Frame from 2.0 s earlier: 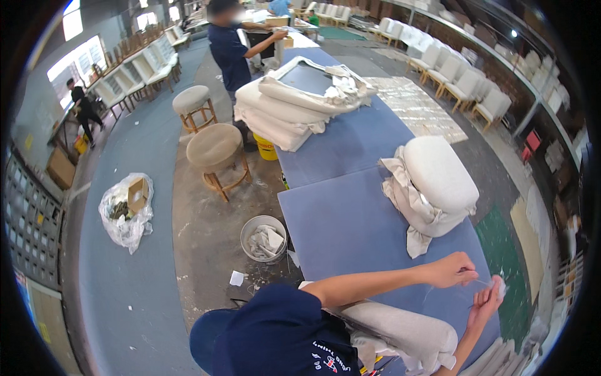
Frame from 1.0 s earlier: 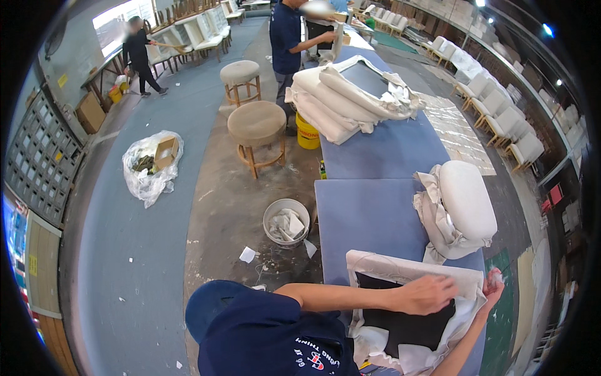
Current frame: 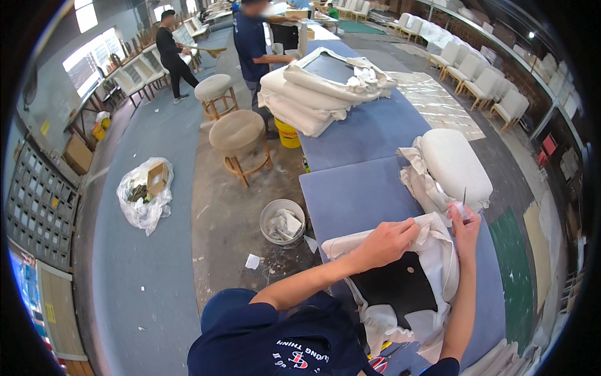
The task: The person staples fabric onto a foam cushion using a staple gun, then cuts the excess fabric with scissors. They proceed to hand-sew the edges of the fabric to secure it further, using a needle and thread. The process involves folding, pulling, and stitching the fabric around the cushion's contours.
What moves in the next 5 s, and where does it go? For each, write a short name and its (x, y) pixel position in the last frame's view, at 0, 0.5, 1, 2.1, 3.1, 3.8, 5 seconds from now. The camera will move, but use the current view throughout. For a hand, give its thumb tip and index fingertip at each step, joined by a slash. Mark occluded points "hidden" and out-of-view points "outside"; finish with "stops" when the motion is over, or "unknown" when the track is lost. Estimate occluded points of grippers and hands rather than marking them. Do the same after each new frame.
beige fabric-covered seat cushion with black underside: (396, 280) (447, 273) (460, 295) (460, 310) (438, 337) (423, 346) (441, 344)
long thin black metal needle tool: (464, 198) (472, 243) (474, 291) (456, 311) hidden (440, 375) (446, 369)
wad of white fiber stuffing: (457, 211) (501, 299) (465, 266) hidden (485, 333) (479, 347) (485, 346)
left hand: (409, 243)/(414, 236) (463, 241)/(453, 244) (475, 248)/(462, 254) (476, 289)/(462, 286) (469, 354)/(481, 355) (470, 367)/(470, 369) (479, 365)/(473, 368)
right hand: (453, 207)/(449, 206) (501, 291)/(504, 286) (466, 270)/(467, 264) (451, 319)/(457, 311) (439, 368)/(439, 367) (439, 369)/(443, 369) (446, 368)/(445, 368)

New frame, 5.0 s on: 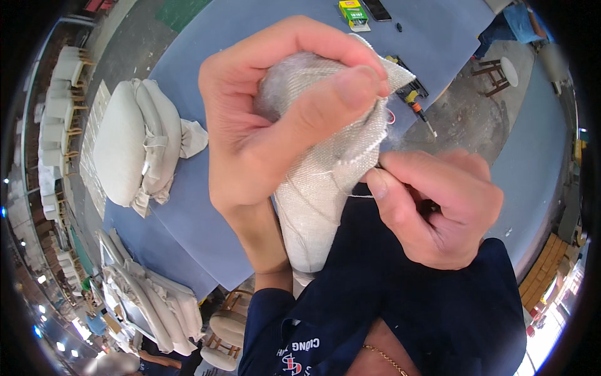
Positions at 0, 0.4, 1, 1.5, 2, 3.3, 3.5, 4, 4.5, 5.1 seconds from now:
beige fabric-covered seat cushion with black underside: (317, 169) (319, 177) (321, 179) (302, 189) (324, 179) (315, 237) (315, 237) (315, 237) (315, 237) (286, 207)
long thin black metal needle tool: (380, 168) (398, 174) (388, 172) (383, 183) (434, 197) (170, 110) (185, 125) (184, 101) outside (201, 10)
wad of white fiber stuffing: (282, 80) (285, 81) (284, 93) (250, 104) (301, 80) hidden hidden (213, 151) (240, 34) (184, 64)
left hand: (365, 83)/(373, 72) (375, 97)/(382, 73) (373, 115)/(373, 75) (331, 147)/(341, 83) (364, 129)/(376, 85) (174, 196)/(197, 152) (172, 169)/(182, 117) (214, 153)/(240, 135) (204, 149)/(246, 154) (299, 275)/(278, 280)
right hand: (377, 175)/(375, 169) (388, 180)/(390, 170) (376, 179)/(375, 168) (376, 195)/(379, 180) (388, 164)/(385, 148) (171, 165)/(166, 152) (195, 162)/(193, 147) (202, 134)/(224, 124) outside/(263, 15) (157, 45)/(189, 38)

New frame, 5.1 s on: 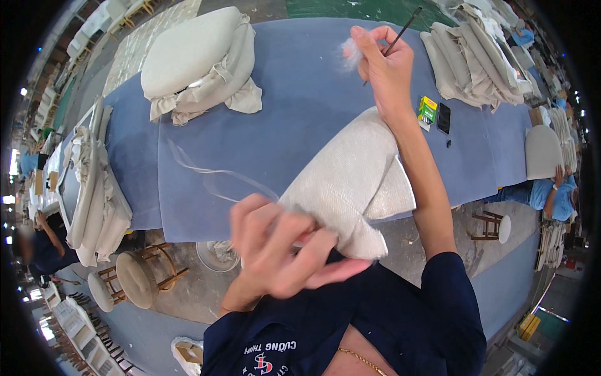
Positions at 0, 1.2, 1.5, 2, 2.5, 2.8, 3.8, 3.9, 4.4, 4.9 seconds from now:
beige fabric-covered seat cushion with black underside: (346, 188) (327, 141) (329, 146) (340, 137) (357, 178) (374, 193) (395, 204) (395, 208) (397, 200) (403, 188)
long thin black metal needle tool: (394, 42) (358, 118) (348, 127) (354, 136) (429, 191) (448, 205) hidden hidden hidden hidden
wad of white fiber stuffing: (352, 54) (341, 93) (340, 98) hidden hidden hidden hidden hidden hidden hidden
left hand: (332, 238)/(313, 233) (320, 98)/(289, 109) (322, 103)/(291, 118) (350, 128)/(326, 129) (408, 159)/(433, 119) (435, 176)/(462, 148) (455, 199)/(469, 181) (456, 198)/(469, 179) (453, 193)/(467, 174) (460, 184)/(464, 167)
right hand: (356, 28)/(369, 45) (377, 140)/(370, 123) (364, 146)/(358, 132) (363, 143)/(351, 129) (425, 202)/(421, 181) (438, 213)/(443, 193) (441, 233)/(447, 218) (440, 232)/(446, 217) (435, 223)/(442, 209) (430, 222)/(437, 209)

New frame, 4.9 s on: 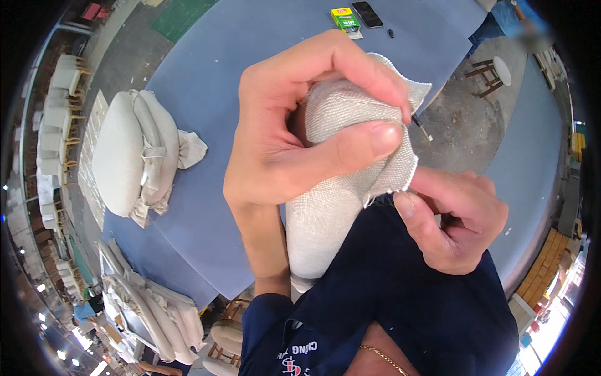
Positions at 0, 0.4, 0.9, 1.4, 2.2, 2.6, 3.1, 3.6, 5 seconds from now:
beige fabric-covered seat cushion with black underside: (331, 183) (316, 185) (335, 194) (333, 182) (328, 198) (324, 203) (316, 200) (329, 200) (292, 232)
long thin black metal needle tool: hidden (410, 192) (396, 191) (398, 186) (397, 192) (400, 196) (415, 193) hidden outside
left hand: (396, 146)/(392, 97) (366, 125)/(372, 96) (393, 153)/(387, 97) (340, 68)/(382, 103) (388, 153)/(380, 96) (372, 156)/(385, 95) (376, 130)/(377, 100) (397, 165)/(413, 104) (410, 211)/(432, 199)
right hand: (399, 195)/(396, 175) (405, 200)/(399, 180) (392, 198)/(391, 179) (395, 187)/(392, 171) (393, 194)/(390, 181) (392, 196)/(391, 186) (406, 198)/(404, 182) (430, 182)/(425, 160) (396, 8)/(387, 11)

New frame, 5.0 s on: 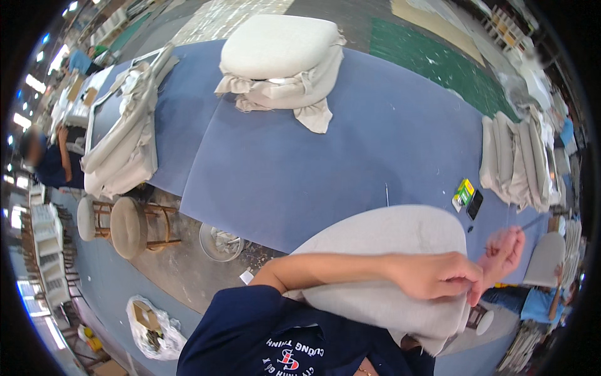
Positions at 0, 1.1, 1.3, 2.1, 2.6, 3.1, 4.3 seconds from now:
beige fabric-covered seat cushion with black underside: (385, 258) (399, 230) (416, 205) (446, 212) (448, 225) (442, 222) (431, 220)
long thin black metal needle tool: (521, 228) (495, 123) (495, 137) (490, 194) (490, 203) (513, 236) (452, 198)
wad of white fiber stuffing: hidden (470, 116) (519, 175) (467, 188) (469, 190) (508, 203) (434, 180)
left hand: (458, 301)/(466, 304) (428, 223)/(445, 199) (404, 162)/(414, 148) (450, 164)/(461, 153) (459, 188)/(469, 180) (441, 215)/(441, 207) (437, 170)/(446, 162)
right hand: (509, 239)/(505, 235) (477, 121)/(479, 115) (523, 183)/(524, 178) (475, 192)/(458, 176) (469, 196)/(458, 178) (510, 214)/(509, 207) (454, 211)/(456, 204)

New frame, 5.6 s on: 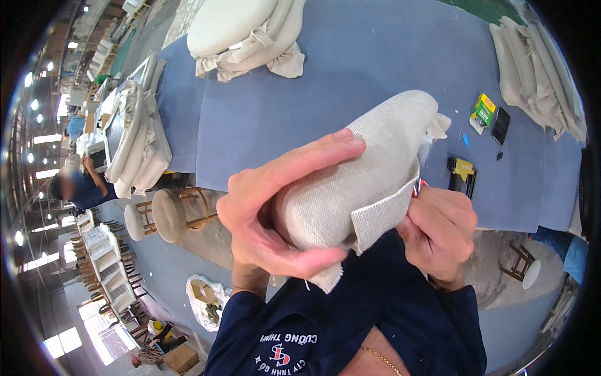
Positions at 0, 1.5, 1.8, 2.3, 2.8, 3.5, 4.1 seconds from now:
beige fabric-covered seat cushion with black underside: (357, 188) (343, 204) (366, 202) (413, 203) stops
left hand: (345, 251)/(339, 143) (397, 296)/(371, 184) (395, 311)/(425, 245) (427, 314)/(459, 278) (430, 315)/(467, 279) (431, 312)/(464, 280) (425, 314)/(461, 285)
right hand: (384, 214)/(401, 207) (401, 259)/(414, 259) (420, 281)/(435, 269) (442, 295)/(446, 280) (448, 297)/(455, 284) (442, 300)/(449, 283) (441, 292)/(449, 280)

